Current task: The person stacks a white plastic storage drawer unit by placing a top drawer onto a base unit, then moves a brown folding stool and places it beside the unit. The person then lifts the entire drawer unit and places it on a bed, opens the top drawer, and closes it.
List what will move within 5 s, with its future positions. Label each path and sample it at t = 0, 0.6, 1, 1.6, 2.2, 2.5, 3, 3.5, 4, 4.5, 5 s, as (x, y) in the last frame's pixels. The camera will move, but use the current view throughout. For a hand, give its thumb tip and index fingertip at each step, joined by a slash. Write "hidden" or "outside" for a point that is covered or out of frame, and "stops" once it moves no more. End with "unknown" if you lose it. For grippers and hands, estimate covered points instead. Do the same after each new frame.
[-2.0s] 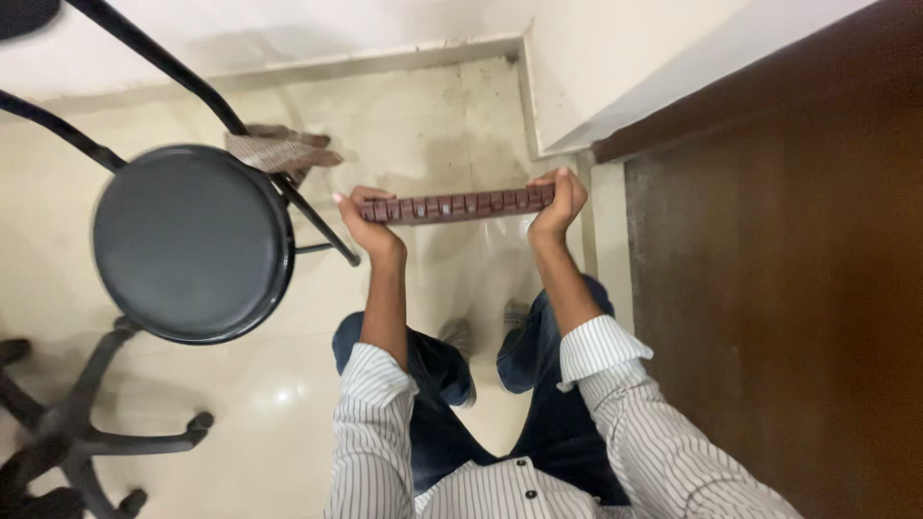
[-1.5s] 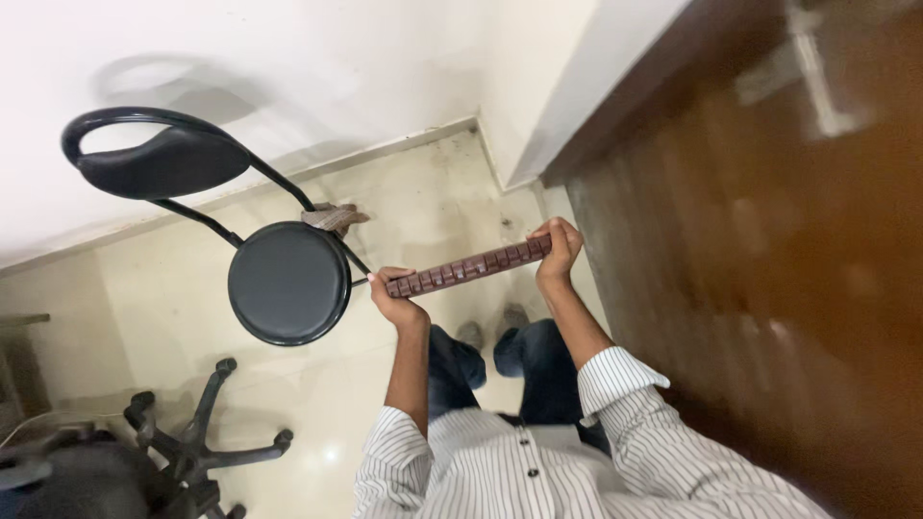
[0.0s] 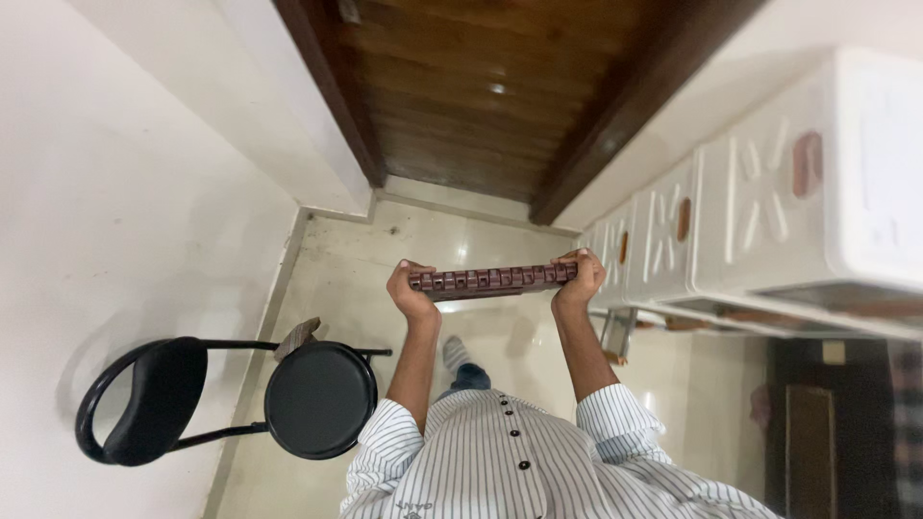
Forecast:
brown folding stool: (493, 281) (555, 335) (572, 363) (569, 374) (561, 354) (554, 344) (581, 351) (656, 425) outside outside outside
left hand: (402, 264)/(423, 274) (473, 290)/(485, 306) (501, 302)/(513, 318) (505, 308)/(514, 324) (501, 285)/(510, 303) (497, 273)/(502, 291) (533, 266)/(536, 284) (614, 315)/(615, 343) (715, 422)/(712, 449) (816, 462)/(809, 483) (888, 430)/(880, 450)
right hand: (582, 253)/(568, 264) (655, 339)/(638, 347) (671, 378)/(652, 383) (663, 397)/(643, 402) (658, 382)/(635, 384) (649, 378)/(629, 380) (677, 409)/(655, 405) (757, 506)/(736, 498) outside outside outside

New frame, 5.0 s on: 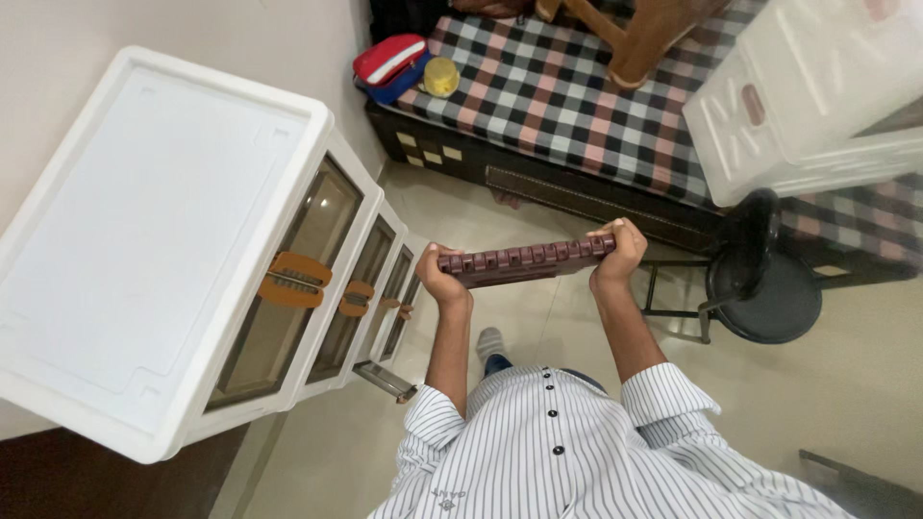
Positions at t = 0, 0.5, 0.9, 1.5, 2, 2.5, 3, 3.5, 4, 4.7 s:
brown folding stool: (525, 261) (500, 211) (489, 196) (474, 217) (471, 230) (470, 230) (469, 233) (470, 229) (468, 221) (470, 222)
left hand: (432, 247)/(450, 257) (418, 238)/(435, 239) (432, 238)/(450, 238) (440, 253)/(450, 242) (442, 256)/(447, 254) (440, 261)/(433, 263) (438, 260)/(434, 260) (436, 263)/(443, 255) (466, 258)/(462, 248) (472, 239)/(475, 238)
right hand: (619, 223)/(608, 237) (562, 141)/(550, 164) (527, 145)/(525, 147) (509, 188)/(502, 186) (498, 202)/(496, 202) (493, 194)/(495, 188) (492, 200)/(492, 200) (488, 203)/(494, 196) (476, 228)/(473, 206) (481, 228)/(469, 209)

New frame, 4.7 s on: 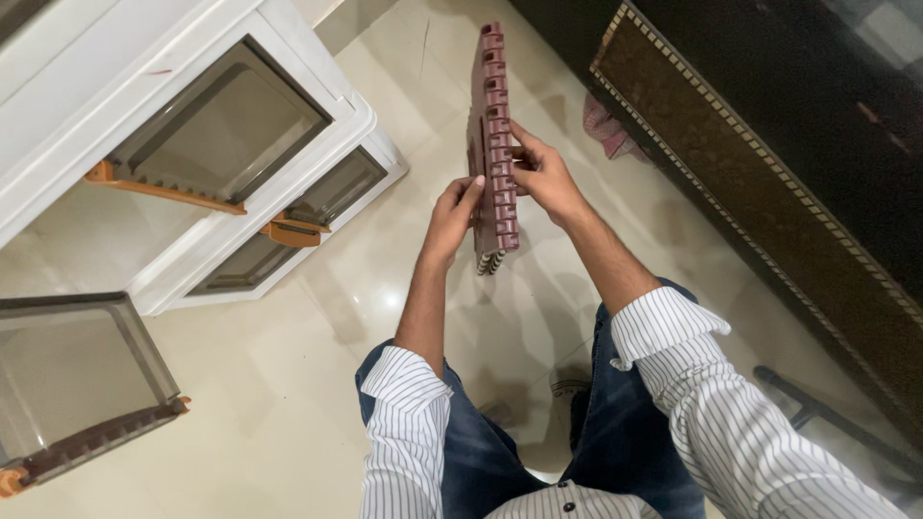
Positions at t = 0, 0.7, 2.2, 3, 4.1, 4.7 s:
brown folding stool: (495, 144) (486, 151) (481, 166) (485, 168) stops
left hand: (478, 181)/(486, 184) (482, 179)/(481, 181) (461, 192)/(422, 182) (459, 194)/(413, 181) (462, 190)/(446, 189) (465, 193)/(444, 190)
right hand: (510, 171)/(507, 117) (496, 175)/(496, 146) (507, 179)/(517, 133) (520, 174)/(528, 114) (537, 173)/(520, 116) (537, 171)/(516, 118)

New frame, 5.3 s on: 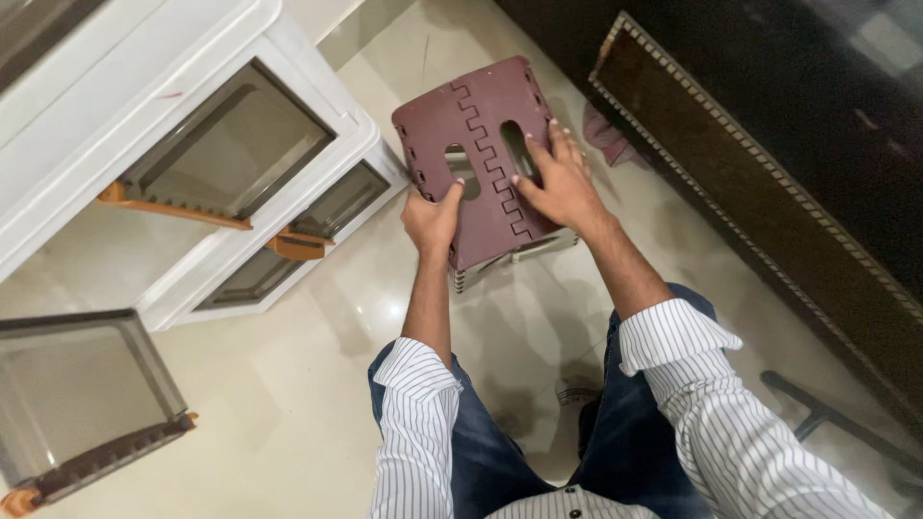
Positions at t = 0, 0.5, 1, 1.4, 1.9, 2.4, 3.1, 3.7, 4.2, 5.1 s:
brown folding stool: (486, 166) (481, 139) (482, 104) (500, 139) stops
left hand: (460, 182)/(434, 181) (452, 168)/(433, 159) (463, 196)/(440, 173) (404, 194)/(391, 163) (381, 271)/(365, 216) outside/(256, 348) unknown
right hand: (516, 182)/(530, 139) (511, 228)/(498, 174) (522, 152)/(513, 130) (542, 181)/(540, 158) (719, 186)/(634, 170) unknown

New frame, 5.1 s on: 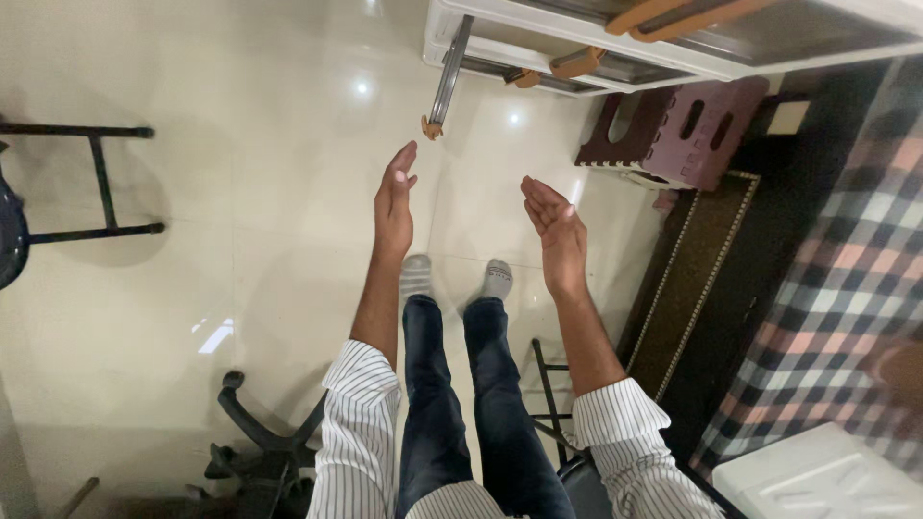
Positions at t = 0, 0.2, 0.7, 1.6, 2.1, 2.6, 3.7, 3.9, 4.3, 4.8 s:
translucent cabinet door with orange handle: (448, 76) (448, 76) (445, 73) (467, 90) (481, 83) hidden (468, 80) stops
left hand: (397, 170)/(410, 147) (396, 154)/(406, 124) (436, 153)/(434, 125) (504, 140)/(507, 119) (513, 124)/(518, 96) (503, 120)/(500, 85) (489, 152)/(486, 117) (492, 146)/(488, 110) (493, 144)/(488, 103) (481, 132)/(480, 105)
right hand: (572, 205)/(535, 185) (565, 201)/(530, 181) (562, 201)/(533, 179) (568, 192)/(545, 164) (562, 151)/(545, 110) (575, 145)/(552, 99) (555, 144)/(531, 124) (547, 125)/(522, 111) stops

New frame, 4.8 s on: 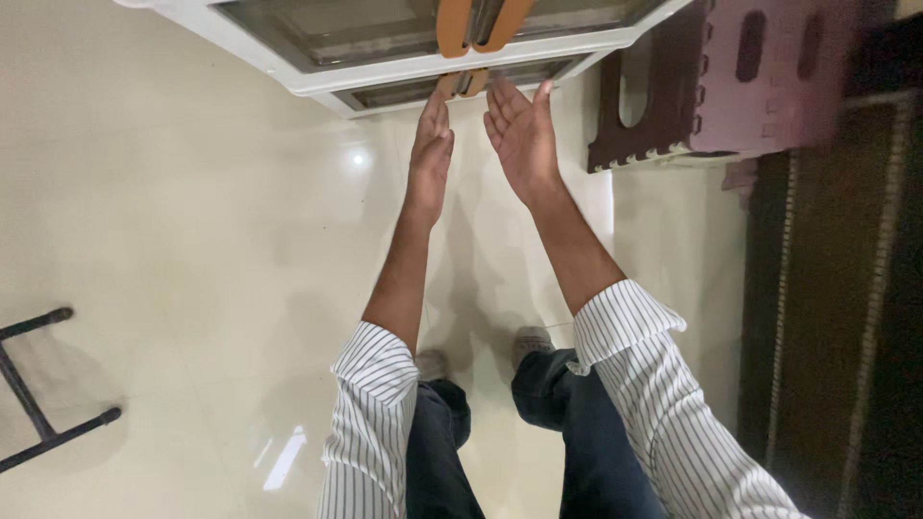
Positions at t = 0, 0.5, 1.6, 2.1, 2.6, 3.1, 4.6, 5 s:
left hand: (445, 134)/(435, 92) (430, 166)/(424, 108) unknown
right hand: (552, 86)/(502, 81) (631, 131)/(552, 111) unknown

